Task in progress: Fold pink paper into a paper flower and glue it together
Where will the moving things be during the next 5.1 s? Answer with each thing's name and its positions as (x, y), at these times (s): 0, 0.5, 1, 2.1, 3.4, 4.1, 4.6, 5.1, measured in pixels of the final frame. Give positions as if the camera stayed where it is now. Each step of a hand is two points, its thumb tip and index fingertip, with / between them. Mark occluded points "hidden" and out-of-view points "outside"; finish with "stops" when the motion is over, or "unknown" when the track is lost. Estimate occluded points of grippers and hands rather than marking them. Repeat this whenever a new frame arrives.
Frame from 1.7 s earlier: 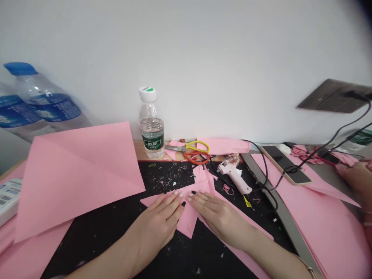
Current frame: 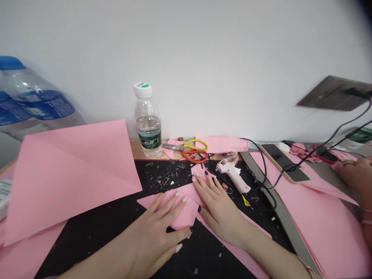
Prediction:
folded pink origami paper: (181, 206) (182, 207) (181, 207) (182, 206) (181, 205) (172, 199) stops
left hand: (173, 240)/(191, 232) (172, 239)/(192, 233) (172, 242)/(190, 223) (175, 221)/(187, 212) (173, 222)/(188, 211) (167, 192)/(178, 190) (164, 189)/(176, 188) (172, 198)/(177, 184)
right hand: (205, 206)/(194, 181) (207, 206)/(193, 182) (204, 222)/(186, 195) (205, 219)/(190, 198) (192, 199)/(199, 205) (196, 204)/(184, 196) (194, 213)/(183, 212) (195, 210)/(186, 210)

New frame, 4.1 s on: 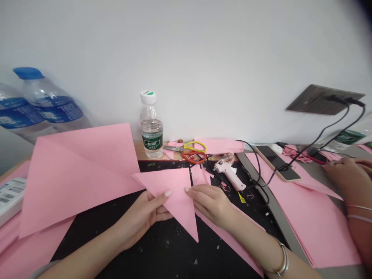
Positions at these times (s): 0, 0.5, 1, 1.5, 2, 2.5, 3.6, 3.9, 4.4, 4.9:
folded pink origami paper: (173, 195) (173, 192) (173, 194) (172, 194) (172, 194) (170, 193) (168, 192) (165, 190) (165, 192) (169, 194)
left hand: (169, 188)/(179, 187) (166, 186)/(177, 185) (174, 194)/(178, 182) (177, 201)/(182, 192) (180, 198)/(184, 193) (183, 203)/(183, 190) (180, 201)/(177, 185) (177, 199)/(177, 187) (177, 200)/(177, 187) (179, 205)/(178, 190)
right hand: (195, 199)/(184, 192) (194, 207)/(184, 207) (195, 205)/(187, 205) (195, 195)/(202, 204) (194, 194)/(203, 204) (193, 193)/(203, 203) (198, 189)/(200, 202) (197, 187)/(198, 201) (193, 195)/(199, 199) (193, 198)/(198, 215)

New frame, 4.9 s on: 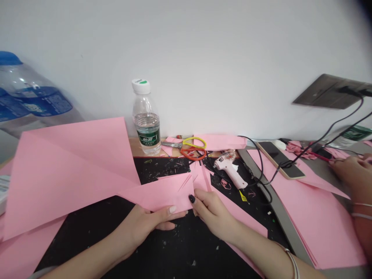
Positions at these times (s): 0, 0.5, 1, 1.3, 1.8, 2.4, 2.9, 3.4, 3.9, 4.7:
folded pink origami paper: (166, 193) (166, 193) (165, 201) (168, 194) (176, 196) (191, 174) (177, 195) (178, 222) (173, 214) (172, 215)
left hand: (176, 205)/(176, 188) (177, 203)/(179, 191) (184, 213)/(185, 214) (176, 203)/(179, 204) (173, 200)/(177, 205) (153, 181)/(150, 159) (173, 197)/(182, 194) (183, 223)/(184, 231) (174, 199)/(182, 200) (179, 215)/(180, 213)
right hand: (192, 197)/(197, 214) (193, 199)/(197, 214) (184, 211)/(190, 223) (189, 201)/(188, 219) (195, 189)/(203, 201) (204, 178)/(207, 187) (187, 204)/(192, 204) (196, 202)/(182, 189) (198, 205)/(182, 195) (190, 206)/(178, 192)

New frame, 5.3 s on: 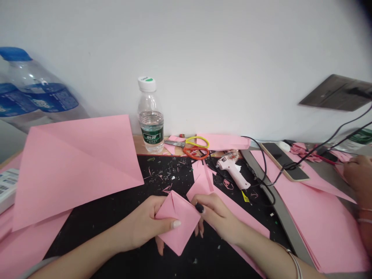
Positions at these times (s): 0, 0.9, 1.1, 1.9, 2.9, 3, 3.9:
folded pink origami paper: (177, 222) (178, 241) (178, 243) (189, 236) (177, 197) (177, 197) (185, 206)
left hand: (184, 223)/(188, 221) (184, 215)/(175, 227) (183, 211)/(169, 228) (184, 216)/(171, 235) (181, 204)/(179, 190) (180, 204)/(175, 186) (183, 206)/(184, 185)
right hand: (195, 208)/(194, 222) (192, 223)/(210, 229) (193, 224)/(210, 230) (192, 202)/(205, 217) (197, 209)/(192, 188) (197, 211)/(192, 187) (205, 201)/(193, 186)

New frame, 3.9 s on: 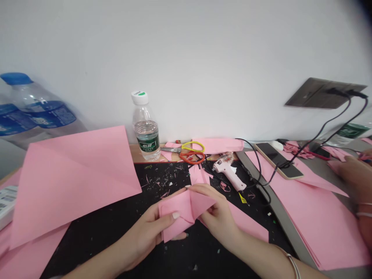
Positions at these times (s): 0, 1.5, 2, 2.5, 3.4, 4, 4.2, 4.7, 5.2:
folded pink origami paper: (182, 212) (169, 208) (171, 210) (177, 231) (176, 229) (175, 223) (175, 220) (177, 225) (184, 201)
left hand: (179, 211)/(181, 190) (175, 203)/(177, 197) (177, 210)/(182, 206) (183, 231)/(190, 228) (183, 228)/(187, 226) (181, 221)/(187, 219) (181, 218)/(185, 220) (181, 225)/(186, 225) (175, 201)/(174, 192)
right hand: (201, 205)/(188, 190) (201, 224)/(176, 198) (201, 208)/(189, 194) (188, 211)/(202, 227) (187, 213)/(202, 225) (192, 200)/(201, 222) (188, 203)/(202, 223) (185, 213)/(197, 218) (195, 194)/(203, 210)

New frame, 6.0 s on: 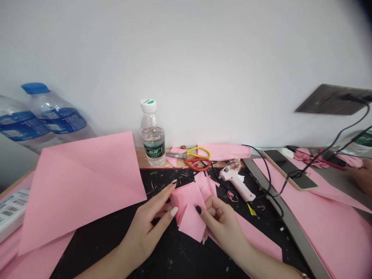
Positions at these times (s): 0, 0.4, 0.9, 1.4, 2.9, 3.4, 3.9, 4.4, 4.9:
folded pink origami paper: (189, 209) (190, 210) (186, 210) (184, 212) (187, 222) (186, 222) (186, 221) (186, 223) (189, 224)
left hand: (175, 210)/(176, 183) (171, 215)/(173, 187) (166, 212)/(171, 187) (169, 210)/(175, 189) (183, 218)/(174, 226) (181, 222)/(181, 221) (181, 223)/(180, 224) (182, 225)/(181, 223) (183, 221)/(182, 220)
right hand: (198, 207)/(207, 218) (197, 208)/(207, 219) (198, 210)/(207, 221) (198, 209)/(206, 219) (199, 206)/(204, 218) (197, 208)/(202, 219) (194, 216)/(195, 215) (191, 219)/(193, 217) (186, 218)/(183, 214)

